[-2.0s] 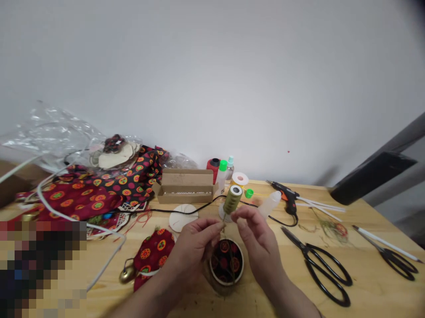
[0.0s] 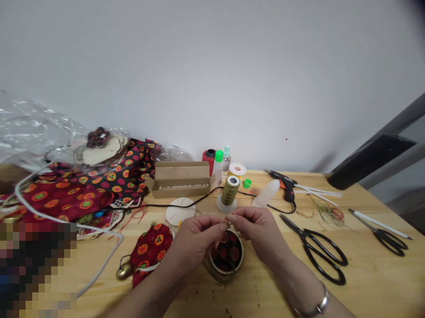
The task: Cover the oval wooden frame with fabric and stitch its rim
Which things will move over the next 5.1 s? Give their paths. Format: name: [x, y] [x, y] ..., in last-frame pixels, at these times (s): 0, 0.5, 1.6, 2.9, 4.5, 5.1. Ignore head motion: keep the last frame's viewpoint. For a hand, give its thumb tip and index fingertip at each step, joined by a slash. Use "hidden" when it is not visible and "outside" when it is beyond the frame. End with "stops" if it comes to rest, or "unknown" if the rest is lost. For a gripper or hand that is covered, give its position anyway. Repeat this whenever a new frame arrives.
length of olive-green thread: [227, 223] [227, 222] [229, 224] [231, 222] [216, 228] [228, 224]
left hand: [228, 223]/[230, 231] [227, 223]/[228, 228] [231, 231]/[226, 235] [226, 237]/[236, 230] unknown
right hand: [228, 216]/[228, 223] [226, 221]/[228, 224] [231, 218]/[233, 224] [234, 209]/[238, 219] [237, 209]/[243, 218] [228, 220]/[232, 227]

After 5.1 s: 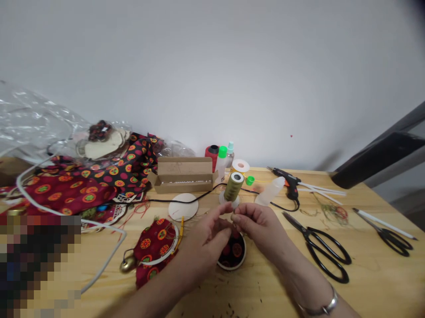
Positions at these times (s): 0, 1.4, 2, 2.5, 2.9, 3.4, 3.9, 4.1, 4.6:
length of olive-green thread: [231, 220] [232, 220] [231, 221] [226, 212] [223, 217] [203, 237] [208, 245] [224, 218] [229, 221]
left hand: [231, 229]/[233, 204] [234, 222]/[233, 229] [232, 220]/[230, 227] [224, 209]/[224, 217] [220, 206]/[218, 212] [209, 198]/[202, 203] [220, 207]/[216, 209] [227, 213]/[224, 220] [233, 219]/[233, 225]
right hand: [232, 217]/[236, 223] [232, 217]/[235, 221] [231, 217]/[232, 218] [233, 213]/[229, 216] [225, 235]/[226, 254] [219, 290]/[219, 308] unknown

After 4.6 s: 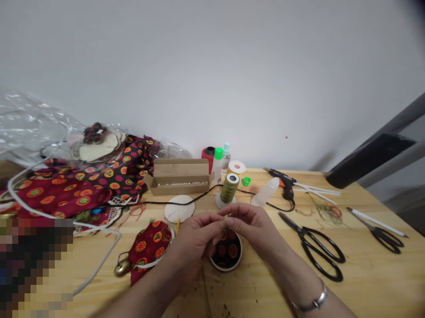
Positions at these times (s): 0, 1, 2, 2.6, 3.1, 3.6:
left hand: [228, 220]/[229, 226] [231, 224]/[233, 230] [232, 229]/[236, 232] [229, 221]/[232, 222] [230, 224]/[232, 231] [233, 227]/[228, 228]
right hand: [224, 219]/[221, 216] [229, 216]/[236, 222] [228, 217]/[233, 224] [226, 216]/[228, 218] [227, 217]/[232, 222] [230, 215]/[233, 221]

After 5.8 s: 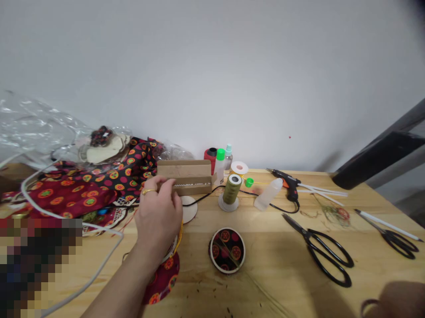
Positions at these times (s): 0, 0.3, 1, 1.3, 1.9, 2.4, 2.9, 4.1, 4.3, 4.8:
length of olive-green thread: [229, 254] [258, 304] [227, 219] [227, 220] [227, 222] [221, 218] [210, 229] [227, 222] stops
left hand: [175, 189]/[174, 180] [208, 205]/[217, 201] [226, 218]/[234, 211] [229, 221]/[235, 219] [230, 224]/[229, 227] [217, 209]/[217, 215] [214, 208]/[210, 211] [231, 224]/[232, 233] [230, 223]/[230, 229] [230, 226]/[228, 233]

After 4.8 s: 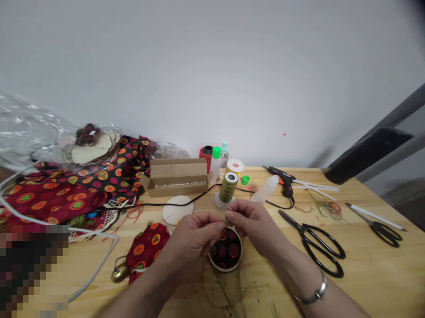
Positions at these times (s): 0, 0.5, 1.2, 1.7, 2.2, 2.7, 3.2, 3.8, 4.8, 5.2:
left hand: [228, 225]/[225, 232] [226, 224]/[227, 230] [225, 219]/[225, 224] [224, 219]/[225, 227] [228, 222]/[229, 226] [227, 224]/[223, 225] [225, 228]/[226, 225] [221, 233]/[233, 225] [165, 204]/[150, 188] [212, 218]/[222, 200]
right hand: [224, 213]/[229, 218] [224, 214]/[230, 219] [221, 217]/[227, 219] [221, 213]/[224, 218] [226, 212]/[231, 219] [228, 208]/[233, 215] [227, 209]/[231, 215] [233, 203]/[234, 210] [242, 196]/[246, 203] [232, 207]/[237, 214]

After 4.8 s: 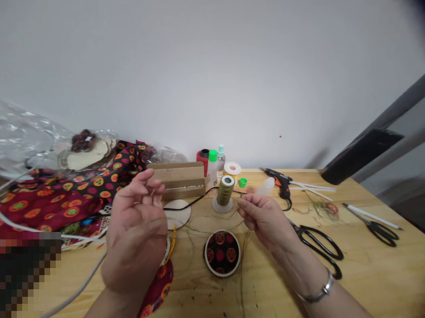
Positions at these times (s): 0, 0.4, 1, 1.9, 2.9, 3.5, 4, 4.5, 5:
length of olive-green thread: [216, 226] [226, 223] [222, 223] [222, 225] [217, 221] [203, 230] [195, 251] [216, 224] [219, 223]
left hand: [161, 209]/[145, 194] [209, 222]/[218, 203] [223, 229]/[230, 215] [226, 228]/[226, 231] [214, 215]/[212, 219] [205, 209]/[205, 219] [212, 215]/[207, 219] [223, 224]/[223, 227] [224, 227]/[227, 235]
right hand: [238, 199]/[242, 206] [228, 210]/[233, 217] [221, 219]/[224, 227] [219, 221]/[224, 226] [223, 217]/[224, 228] [207, 275]/[209, 289] [232, 241]/[226, 245] [216, 222]/[219, 220] [218, 218]/[224, 225]

